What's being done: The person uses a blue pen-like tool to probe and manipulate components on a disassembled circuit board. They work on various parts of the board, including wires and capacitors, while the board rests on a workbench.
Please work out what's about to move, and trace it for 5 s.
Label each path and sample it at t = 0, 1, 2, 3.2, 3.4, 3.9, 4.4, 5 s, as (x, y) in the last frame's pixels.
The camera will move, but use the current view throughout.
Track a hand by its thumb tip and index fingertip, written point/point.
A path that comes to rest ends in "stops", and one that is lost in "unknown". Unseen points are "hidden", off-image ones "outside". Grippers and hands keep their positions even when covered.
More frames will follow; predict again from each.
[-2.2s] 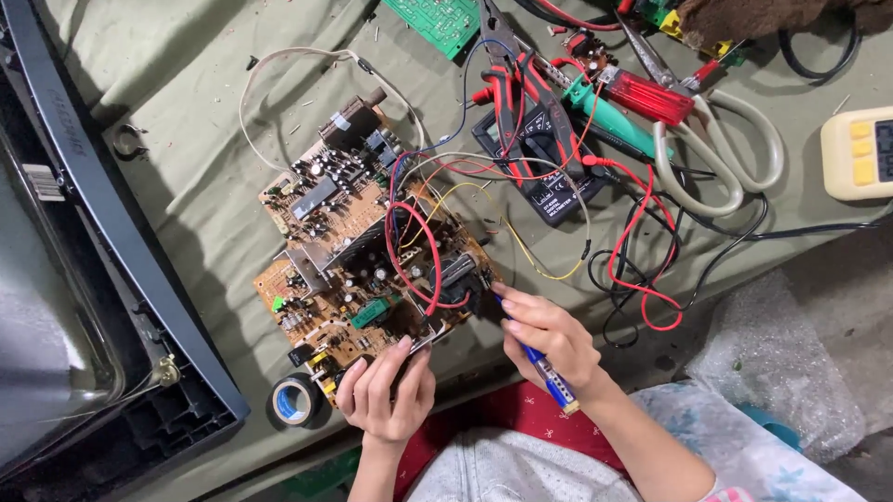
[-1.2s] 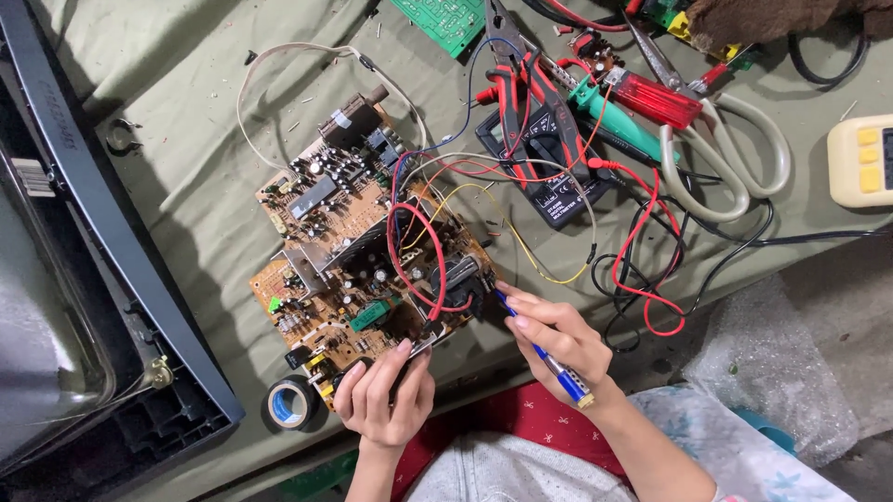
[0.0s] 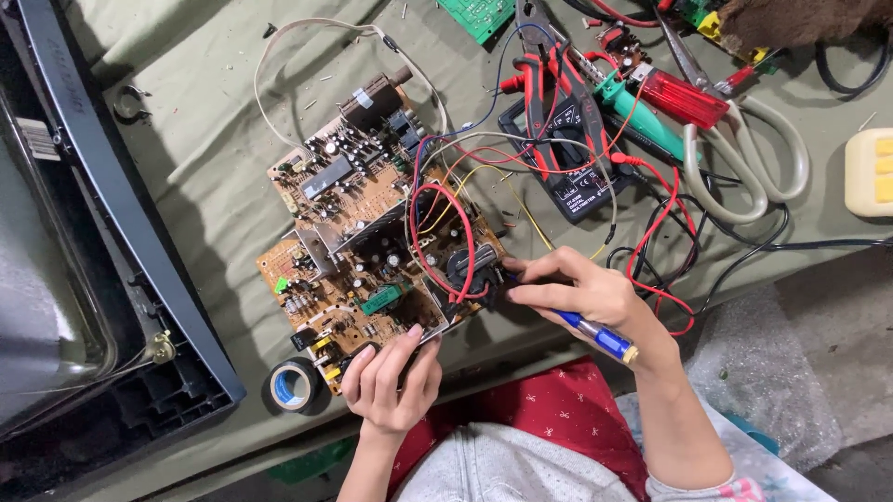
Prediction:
blue pen-like tester screwdriver: (576, 322) (584, 304) (588, 317) (577, 313) (577, 312) (578, 296) (572, 276) (573, 268)
right hand: (536, 306)/(509, 298) (530, 291)/(513, 283) (528, 300)/(526, 287) (512, 294)/(517, 289) (513, 294)/(519, 289) (512, 285)/(521, 285) (509, 278)/(514, 274) (511, 275)/(514, 273)

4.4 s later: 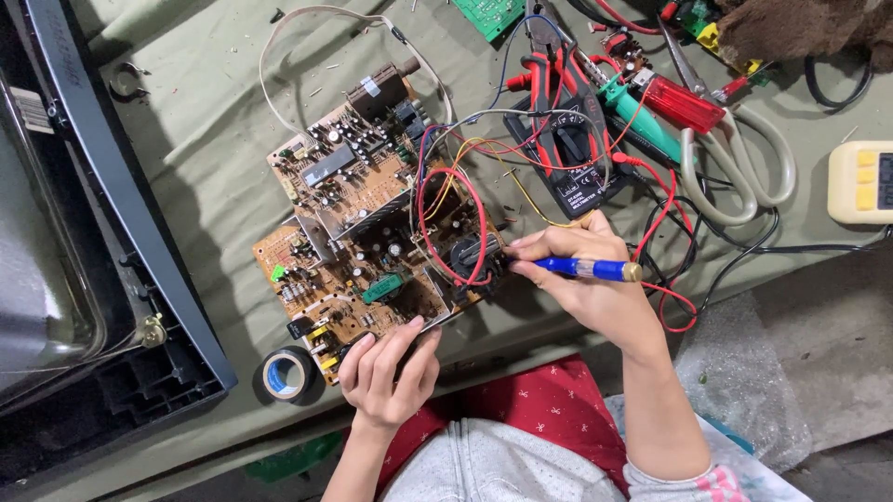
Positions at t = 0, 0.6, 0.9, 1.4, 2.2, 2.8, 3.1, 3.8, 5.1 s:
blue pen-like tester screwdriver: (575, 268) (576, 260) (598, 285) (585, 309) (579, 314) (583, 275) (601, 309) (584, 325) (607, 308)
right hand: (513, 268)/(519, 265) (515, 265)/(518, 264) (529, 279)/(534, 269) (518, 294)/(527, 291) (517, 290)/(514, 287) (521, 271)/(518, 271) (539, 295)/(533, 285) (524, 284)/(521, 283) (550, 284)/(540, 283)

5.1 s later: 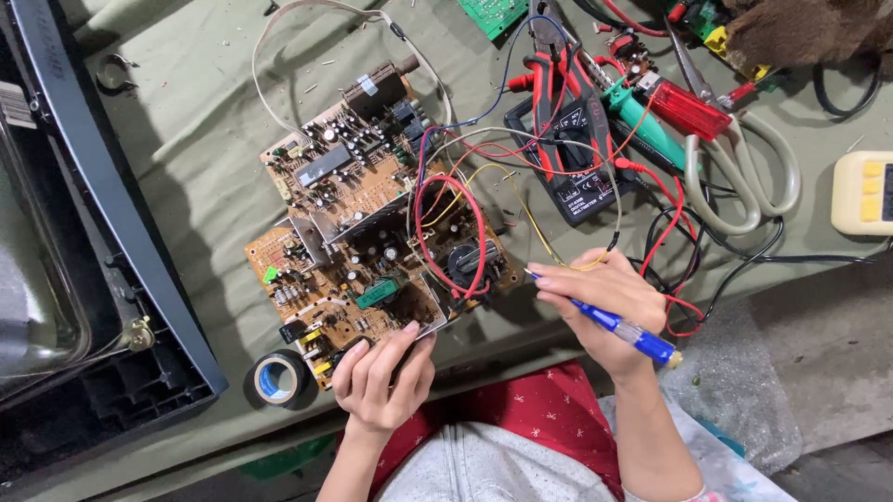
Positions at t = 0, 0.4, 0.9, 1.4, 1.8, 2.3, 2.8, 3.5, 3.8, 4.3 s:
blue pen-like tester screwdriver: (607, 321) (587, 320) (586, 321) (591, 324) (570, 338) (540, 355) (535, 361) (534, 359) (533, 359) (548, 355)
right hand: (550, 295)/(539, 292) (524, 290)/(524, 288) (527, 289)/(520, 289) (525, 288)/(526, 292) (513, 287)/(518, 295) (508, 299)/(508, 295) (509, 303)/(505, 295) (507, 301)/(509, 296) stops

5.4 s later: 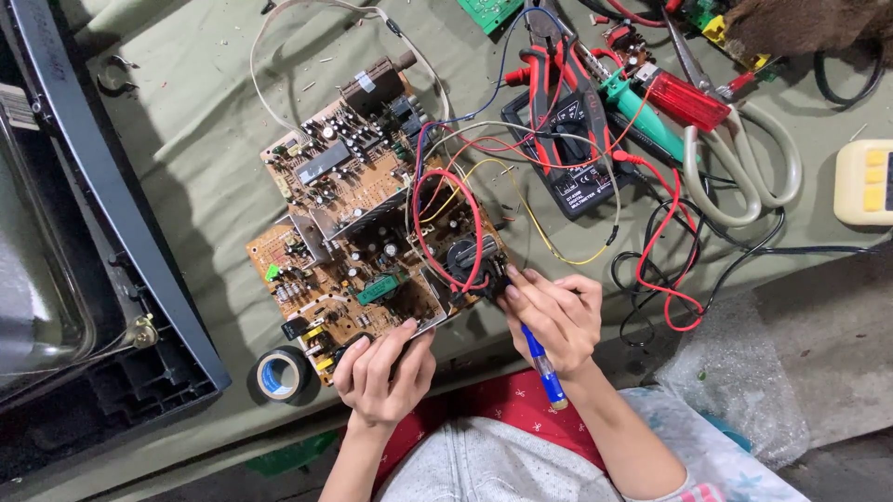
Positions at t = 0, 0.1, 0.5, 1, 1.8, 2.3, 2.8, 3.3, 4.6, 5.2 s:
left hand: (417, 342)/(429, 333) (417, 342)/(429, 333) (414, 342)/(429, 333) (416, 340)/(429, 337) (418, 341)/(429, 335) (419, 340)/(431, 337) (418, 342)/(429, 336) (417, 342)/(429, 337) (406, 365)/(375, 313) (402, 352)/(399, 332)

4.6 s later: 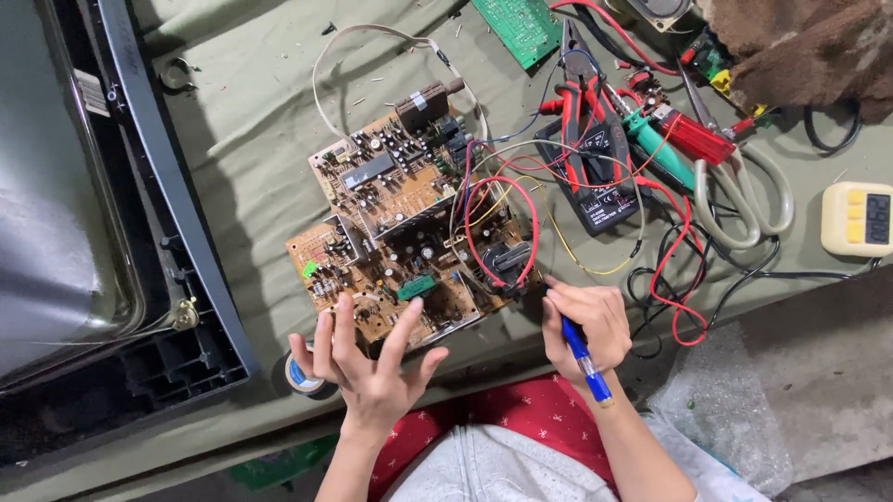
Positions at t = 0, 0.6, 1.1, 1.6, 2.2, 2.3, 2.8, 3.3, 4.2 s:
blue pen-like tester screwdriver: (578, 349) (578, 349) (575, 347) (594, 348) (613, 333) stops
left hand: (445, 353)/(417, 304) (440, 342)/(438, 323) (444, 342)/(435, 330) (507, 335)/(513, 327) (524, 307)/(538, 294) (523, 311)/(539, 293) (521, 312)/(532, 291) stops
right hand: (549, 299)/(551, 299) (542, 295)/(546, 297) (543, 292)/(546, 294) (554, 295)/(557, 294) (560, 286)/(565, 286) stops

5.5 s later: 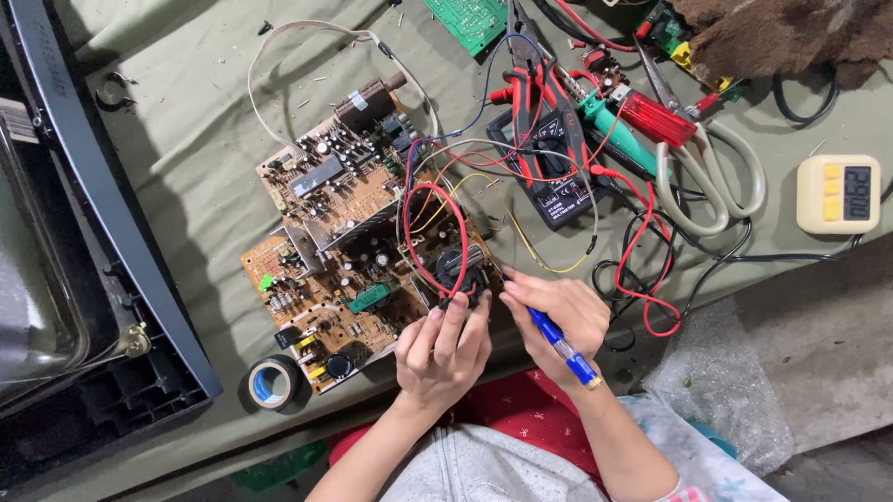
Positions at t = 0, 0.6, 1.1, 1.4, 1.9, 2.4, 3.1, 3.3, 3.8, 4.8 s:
blue pen-like tester screwdriver: (557, 340) (563, 344) (559, 342) (569, 332) (581, 265) (553, 256) (590, 304) (742, 395) (815, 272) (630, 345)
left hand: (476, 312)/(486, 295) (472, 315)/(488, 295) (478, 315)/(487, 293) (482, 324)/(488, 299) (477, 325)/(479, 306) (475, 325)/(477, 306) (476, 327)/(482, 302) (473, 317)/(481, 296) (473, 317)/(484, 296) (478, 331)/(487, 302)
right hand: (505, 290)/(508, 290) (514, 294)/(514, 294) (512, 292)/(515, 292) (512, 292)/(515, 289) (527, 263)/(527, 268) (505, 255)/(506, 263) (538, 304)/(536, 295) (700, 368)/(684, 344) (792, 266)/(784, 257) (565, 315)/(558, 318)

